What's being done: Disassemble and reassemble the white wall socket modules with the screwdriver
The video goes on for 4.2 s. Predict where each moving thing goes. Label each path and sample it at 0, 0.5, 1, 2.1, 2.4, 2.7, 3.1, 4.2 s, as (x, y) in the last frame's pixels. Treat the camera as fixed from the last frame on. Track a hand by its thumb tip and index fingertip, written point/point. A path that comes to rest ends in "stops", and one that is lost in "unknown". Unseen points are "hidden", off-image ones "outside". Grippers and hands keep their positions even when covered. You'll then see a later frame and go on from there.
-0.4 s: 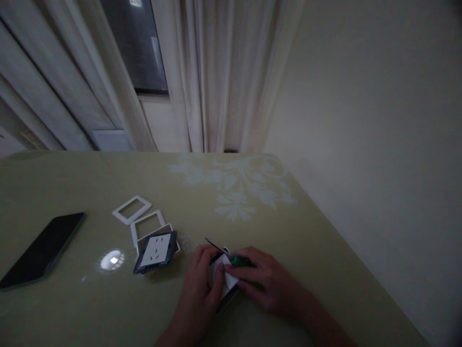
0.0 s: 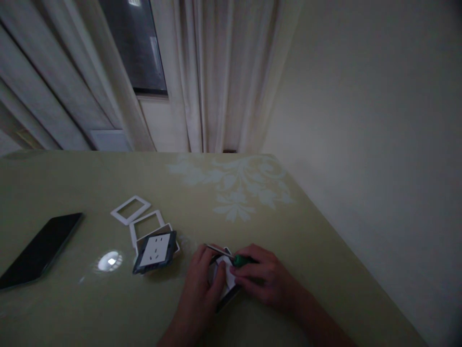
green-handled screwdriver: (235, 259) (234, 258) (233, 258) (234, 251) (233, 252) (236, 252) (238, 247) (247, 239)
white cover frame: (147, 227) (147, 227) (147, 227) (147, 227) (147, 227) (147, 227) hidden (226, 280)
left hand: (224, 261)/(228, 257) (224, 257)/(229, 256) (223, 255)/(229, 254) (226, 276)/(228, 252) (220, 259)/(229, 254) (210, 261)/(219, 252) unknown
right hand: (236, 281)/(231, 277) (233, 281)/(227, 276) (231, 279)/(226, 278) (231, 281)/(224, 266) (231, 275)/(224, 269) (232, 275)/(225, 267) (236, 264)/(229, 261) (243, 253)/(237, 251)

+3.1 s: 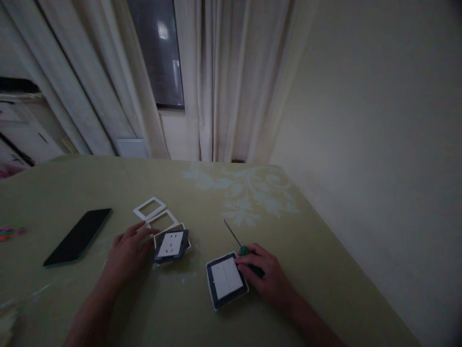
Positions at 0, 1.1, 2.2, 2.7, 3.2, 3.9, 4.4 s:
green-handled screwdriver: (243, 250) (251, 243) (287, 224) (268, 235) (257, 241) (238, 249) (237, 263)
wall switch module in white box: (227, 280) (229, 280) (257, 254) (289, 226) stops
white switch rocker button: (233, 276) (236, 277) (262, 251) (295, 222) stops
white cover frame: hidden (231, 280) (258, 251) (291, 224) stops
white socket module with dark rim: (171, 245) (171, 245) (171, 245) (171, 245) (174, 245) (221, 262) (221, 283)
white socket back box: (173, 249) (173, 249) (173, 249) (173, 249) (180, 248) (217, 284) (218, 261)
right hand: (240, 266)/(234, 262) (247, 257)/(242, 254) (278, 235)/(269, 228) (265, 248)/(254, 237) (252, 253)/(244, 244) (228, 293)/(227, 256) (233, 313)/(228, 280)

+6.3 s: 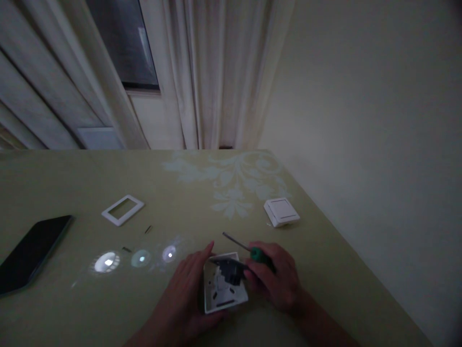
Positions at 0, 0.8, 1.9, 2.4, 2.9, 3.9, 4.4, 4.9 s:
green-handled screwdriver: (253, 253) (237, 258) (241, 238) (241, 236) (236, 239) stops
white socket module with dark rim: (232, 269) (219, 281) (218, 281) (219, 282) (221, 275) (224, 276) (224, 275) (225, 285)
small metal screw: (127, 250) (127, 250) (127, 250) (127, 250) (127, 250) (127, 250) (127, 250) (144, 251)
left hand: (220, 307)/(213, 246) (211, 306)/(215, 256) (204, 278)/(213, 258) (202, 276)/(211, 254) (203, 272)/(210, 253) (209, 297)/(212, 252) (198, 276)/(195, 240) (129, 247)/(134, 247)
right hand: (247, 269)/(242, 264) (234, 287)/(231, 273) (235, 253)/(231, 251) (231, 266)/(230, 248) (234, 316)/(227, 250) (235, 314)/(229, 249) (235, 319)/(230, 249) (246, 329)/(229, 255)

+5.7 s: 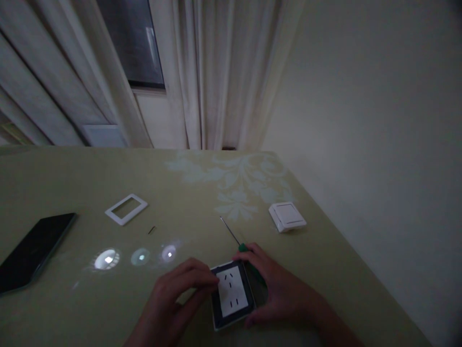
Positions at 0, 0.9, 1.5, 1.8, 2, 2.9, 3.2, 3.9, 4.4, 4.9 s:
green-handled screwdriver: (242, 248) (242, 249) (242, 248) (242, 247) (241, 248) (248, 241) (263, 222) (228, 254) (227, 259) (220, 260)
white socket module with dark rim: (232, 292) (232, 295) (232, 293) (232, 292) (231, 291) (232, 290) (232, 287) (227, 274) (225, 280) hidden
white socket back box: (232, 295) (233, 298) (232, 296) (233, 295) (231, 295) (233, 295) (233, 291) (227, 279) (224, 284) hidden
small metal screw: (217, 284) (219, 296) (219, 295) (218, 296) (218, 297) (216, 298) (217, 294) (213, 279) hidden hidden
left hand: (210, 282)/(217, 285) (213, 297)/(222, 301) (214, 302)/(225, 304) (215, 305)/(224, 289) (221, 326)/(227, 265) (221, 319)/(227, 269) (220, 315)/(226, 266) (222, 298)/(218, 253) (222, 297)/(221, 257) unknown
right hand: (249, 342)/(233, 260) (251, 345)/(232, 263) (248, 339)/(232, 262) (248, 341)/(232, 260) (249, 344)/(232, 257) (256, 260)/(246, 235) (270, 232)/(285, 211) (218, 236)/(227, 234) (207, 261)/(213, 249) (214, 266)/(197, 236)

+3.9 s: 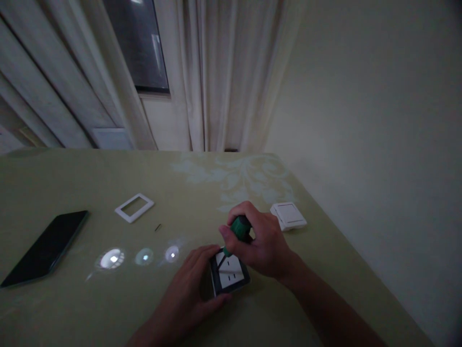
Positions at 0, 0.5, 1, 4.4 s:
green-handled screwdriver: (230, 247) (229, 251) (223, 250) (214, 263)
white socket module with dark rim: (230, 270) (227, 276) hidden (226, 282)
white socket back box: (229, 275) (226, 280) hidden (223, 286)
right hand: (221, 230)/(230, 229) (211, 252)/(217, 241) (217, 255)/(202, 229) (207, 277)/(193, 238)

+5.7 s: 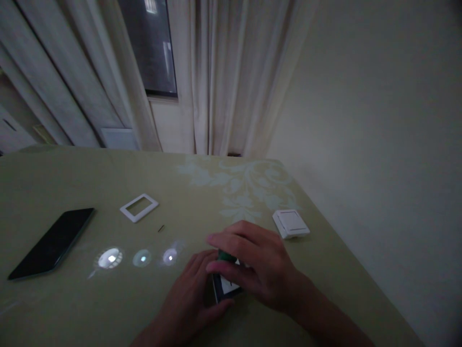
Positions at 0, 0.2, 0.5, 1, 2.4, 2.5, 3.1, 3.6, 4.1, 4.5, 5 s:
green-handled screwdriver: (225, 256) (221, 262) (225, 248) (217, 256) (279, 241) (283, 240) (284, 242) (289, 240) (295, 240) stops
small metal screw: (161, 228) (161, 228) (161, 228) (161, 228) hidden hidden (200, 260) (284, 295) (293, 307) (285, 310) (282, 306)
left hand: (223, 295)/(227, 260) (225, 294)/(227, 260) (225, 295)/(225, 259) (224, 294)/(226, 258) (179, 238)/(179, 222) (168, 233)/(168, 222) (190, 244)/(193, 241) (242, 261)/(242, 261) (240, 265)/(246, 270) (238, 269)/(240, 279) (237, 271)/(239, 281)
right hand: (212, 271)/(206, 241) (223, 265)/(198, 238) (222, 257)/(210, 221) (221, 268)/(201, 241) (307, 230)/(308, 234) (308, 232)/(306, 239) (310, 235)/(307, 240) (318, 234)/(313, 238) (325, 234)/(318, 238) (329, 235)/(321, 240) (330, 235)/(321, 239)

